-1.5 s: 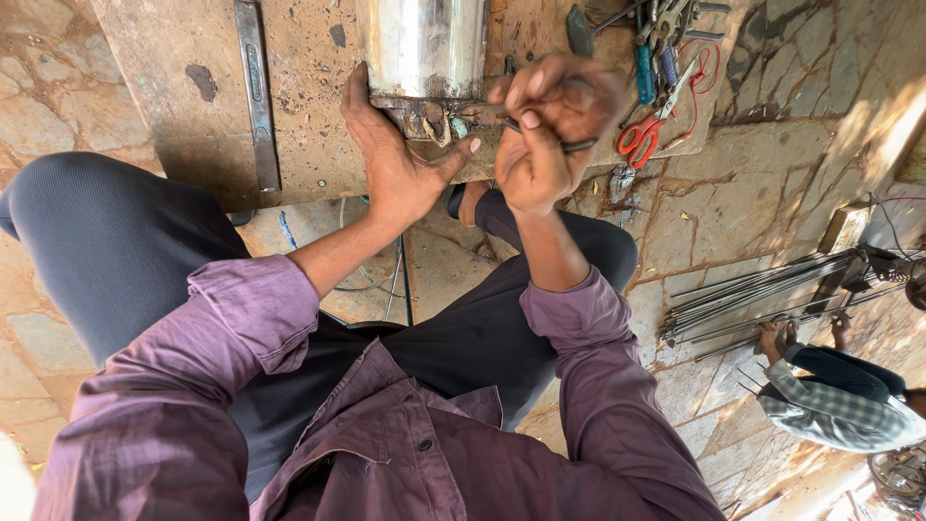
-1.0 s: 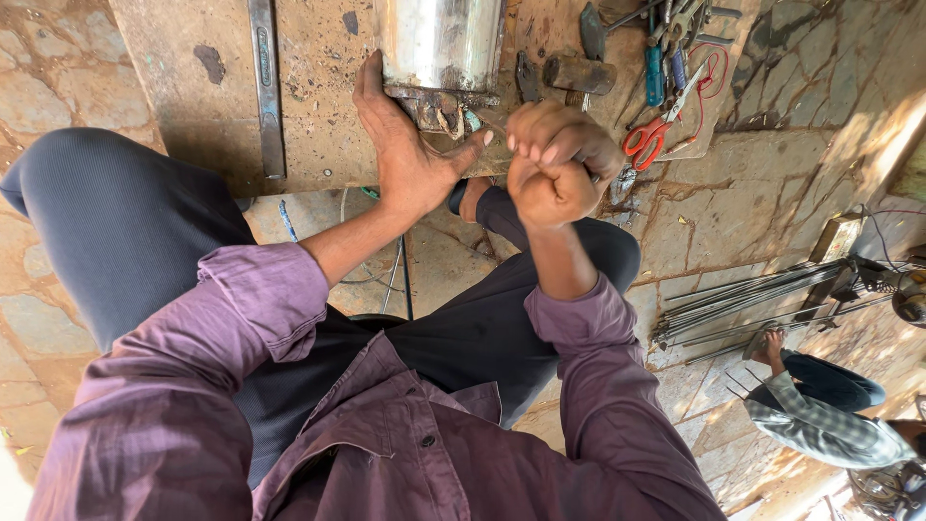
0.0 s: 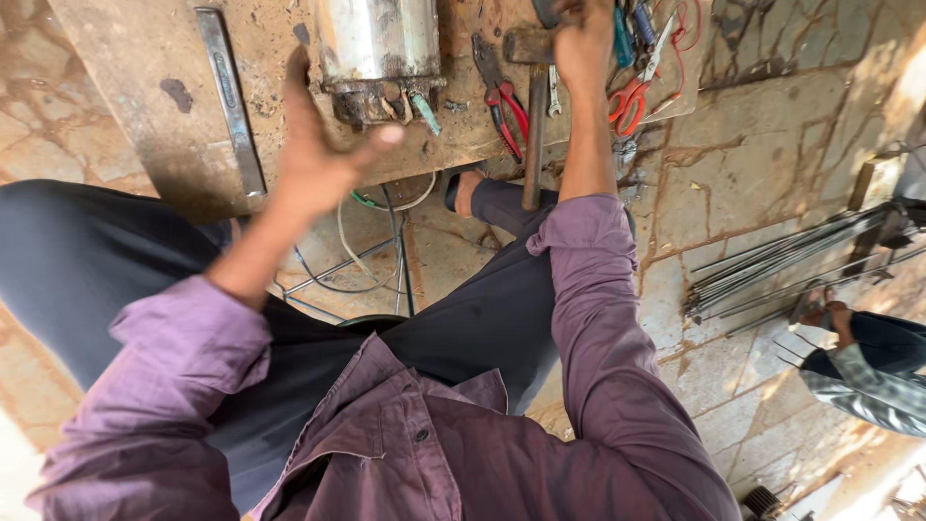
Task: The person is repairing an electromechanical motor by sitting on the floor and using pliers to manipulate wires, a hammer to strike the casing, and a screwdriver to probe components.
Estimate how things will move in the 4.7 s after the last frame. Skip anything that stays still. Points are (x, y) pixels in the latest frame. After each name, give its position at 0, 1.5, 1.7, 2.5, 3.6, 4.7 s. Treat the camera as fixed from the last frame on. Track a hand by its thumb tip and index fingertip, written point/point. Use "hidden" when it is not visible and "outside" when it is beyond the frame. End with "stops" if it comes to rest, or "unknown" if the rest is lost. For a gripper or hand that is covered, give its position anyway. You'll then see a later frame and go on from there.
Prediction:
wooden-handled hammer: (535, 80) (535, 80) (535, 80) (589, 84) (731, 92) (714, 87)
flat steel bar chisel: (231, 101) hidden (415, 27) (595, 22) (607, 32) (587, 27)
dark metal snips: (550, 12) (576, 15) stops
right hand: (569, 23)/(573, 2) (437, 81)/(446, 50) (470, 93)/(487, 65) (584, 109)/(553, 127) (706, 132)/(646, 142) (685, 116)/(636, 135)

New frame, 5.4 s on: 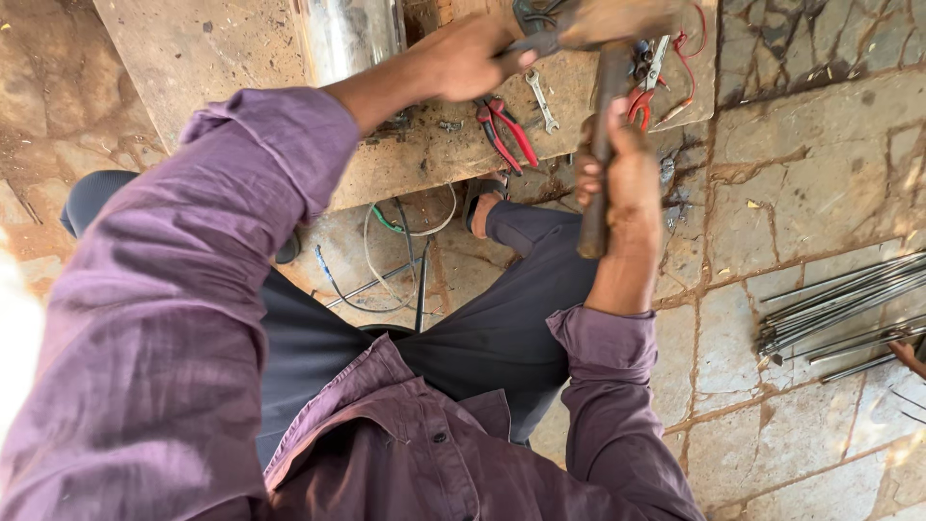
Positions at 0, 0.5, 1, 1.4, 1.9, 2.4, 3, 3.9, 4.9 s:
wooden-handled hammer: (615, 75) (677, 67) (643, 67) (674, 189) (429, 397) (426, 415) (465, 413) (440, 359) (576, 69)
flat steel bar chisel: (528, 46) (439, 106) (463, 232) (417, 209) (416, 206) (410, 207) (420, 206) (404, 207) (276, 138)
left hand: (533, 59)/(510, 72) outside/(466, 33) (503, 272)/(475, 253) (423, 273)/(436, 241) (417, 269)/(441, 233) (420, 263)/(433, 231) (435, 260)/(437, 239) (443, 264)/(455, 237) (389, 142)/(375, 110)
right hand: (639, 100)/(596, 135) (688, 94)/(633, 119) (657, 90)/(611, 119) (607, 206)/(595, 205) (446, 360)/(474, 358) (459, 367)/(475, 367) (451, 397)/(477, 375) (437, 357)/(462, 357) (568, 77)/(551, 121)

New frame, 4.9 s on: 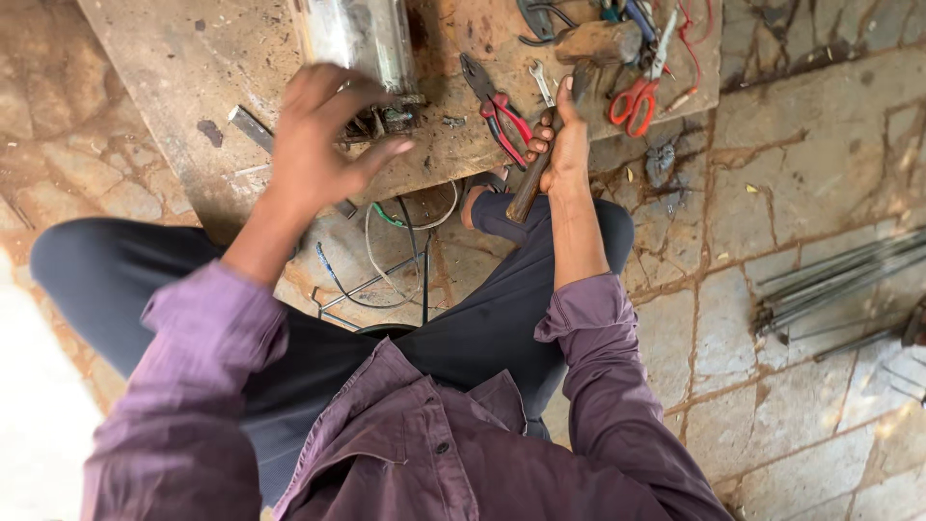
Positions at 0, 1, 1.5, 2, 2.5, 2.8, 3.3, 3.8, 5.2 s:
wooden-handled hammer: (582, 75) (562, 102) (602, 118) (612, 129) (594, 134) (599, 135) (611, 130) (610, 141) (670, 372)
teal-handled screwdriver: (609, 12) (609, 12) (609, 12) (611, 35) (477, 15) (458, 8) stops
left hand: (393, 150)/(378, 117) (464, 104)/(471, 70) (548, 42)/(546, 27) (576, 44)/(597, 32) outside (559, 43)/(541, 38) (573, 55)/(554, 58) (635, 38)/(630, 49) (500, 153)/(465, 179)
right hand: (572, 81)/(554, 125) (571, 88)/(561, 123) (594, 110)/(598, 132) (622, 112)/(616, 143) (611, 109)/(605, 136) (612, 116)/(606, 141) (626, 107)/(618, 137) (624, 120)/(617, 149) (622, 430)/(591, 372)

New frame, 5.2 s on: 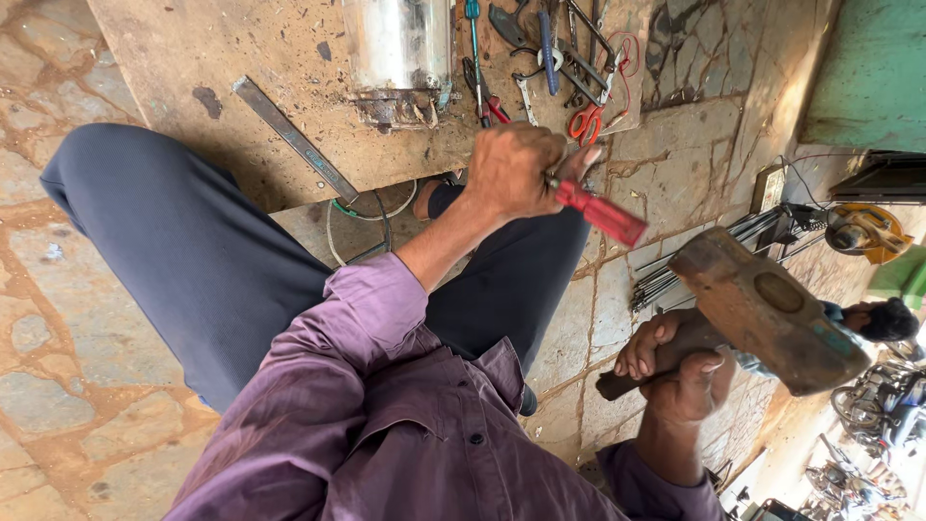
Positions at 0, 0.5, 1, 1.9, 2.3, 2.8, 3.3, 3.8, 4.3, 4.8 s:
wooden-handled hammer: (745, 318) (753, 201) (739, 316) (614, 196) (602, 240) (639, 355) (560, 352) (581, 384) (585, 359) (624, 356)
red-handled screwdriver: (567, 194) (548, 105) (512, 63) (500, 262) (538, 234) (529, 225) (514, 227) (486, 233) (510, 254) (527, 232)
left hand: (593, 154)/(543, 175) (537, 110)/(528, 107) (520, 75)/(526, 71) (504, 255)/(496, 236) (545, 219)/(516, 212) (531, 212)/(498, 207) (499, 225)/(482, 210) (471, 228)/(458, 213) (529, 238)/(496, 226) (560, 221)/(516, 214)
right hand: (719, 365)/(663, 331) (751, 262)/(681, 260) (784, 212)/(705, 236) (636, 204)/(590, 218) (616, 257)/(570, 263) (605, 357)/(587, 331) (562, 366)/(552, 342) (576, 379)/(556, 357) (583, 370)/(550, 354) (615, 384)/(569, 355)

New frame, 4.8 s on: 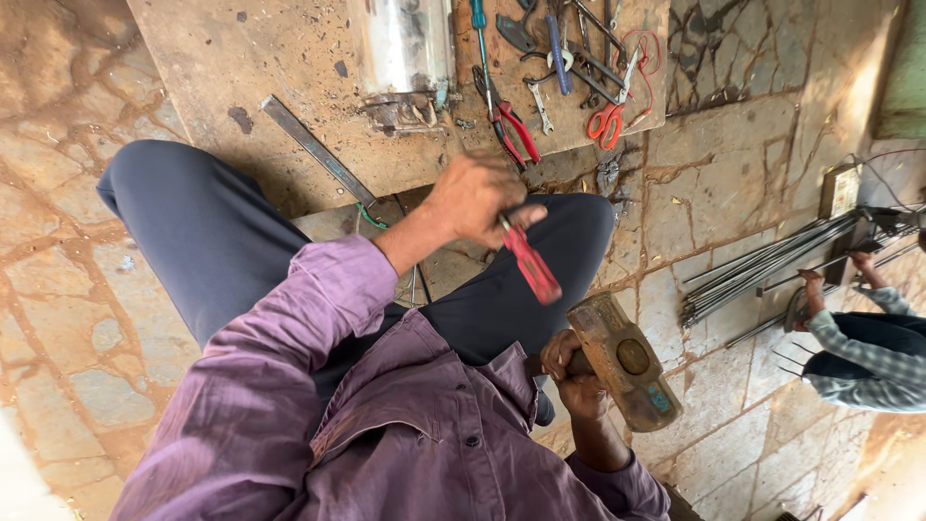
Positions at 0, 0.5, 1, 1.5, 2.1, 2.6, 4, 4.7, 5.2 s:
wooden-handled hammer: (619, 362) (604, 328) (611, 332) (579, 294) (557, 217) (491, 133) (656, 159) (667, 307) (620, 234)
red-handled screwdriver: (506, 229) (292, 55) (345, 76) (329, 122) outside outside (435, 21) stops
left hand: (539, 217)/(495, 211) (322, 23)/(346, 81) (388, 84)/(399, 128) (384, 94)/(380, 129) (359, 5)/(410, 42) outside/(437, 37) (432, 45)/(429, 65) stops
right hand: (606, 391)/(563, 360) (608, 363)/(555, 344) (608, 359)/(559, 345) (604, 322)/(550, 333) (575, 229)/(528, 248) (492, 137)/(476, 176) (682, 185)/(602, 224) (610, 95)/(581, 166) (581, 83)/(551, 109)

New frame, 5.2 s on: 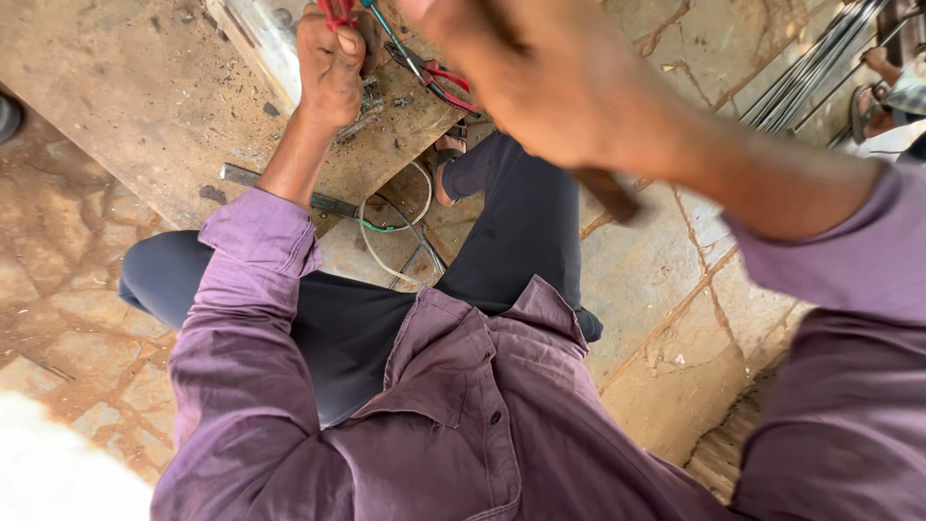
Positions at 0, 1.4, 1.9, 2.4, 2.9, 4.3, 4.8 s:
wooden-handled hammer: (557, 123) (431, 8) (530, 61) (620, 43) (598, 71) (470, 51) (476, 94)
red-handled screwdriver: (340, 20) hidden hidden (355, 13) (357, 10) outside hidden
left hand: (341, 53)/(354, 71) (345, 29)/(366, 55) outside/(307, 34) (361, 43)/(369, 74) (359, 38)/(368, 69) outside/(394, 2) unknown
right hand: outside/(444, 41) (434, 11)/(480, 71) (550, 52)/(532, 126) outside/(572, 21) outside/(524, 18) (485, 33)/(469, 72) (483, 53)/(469, 86)

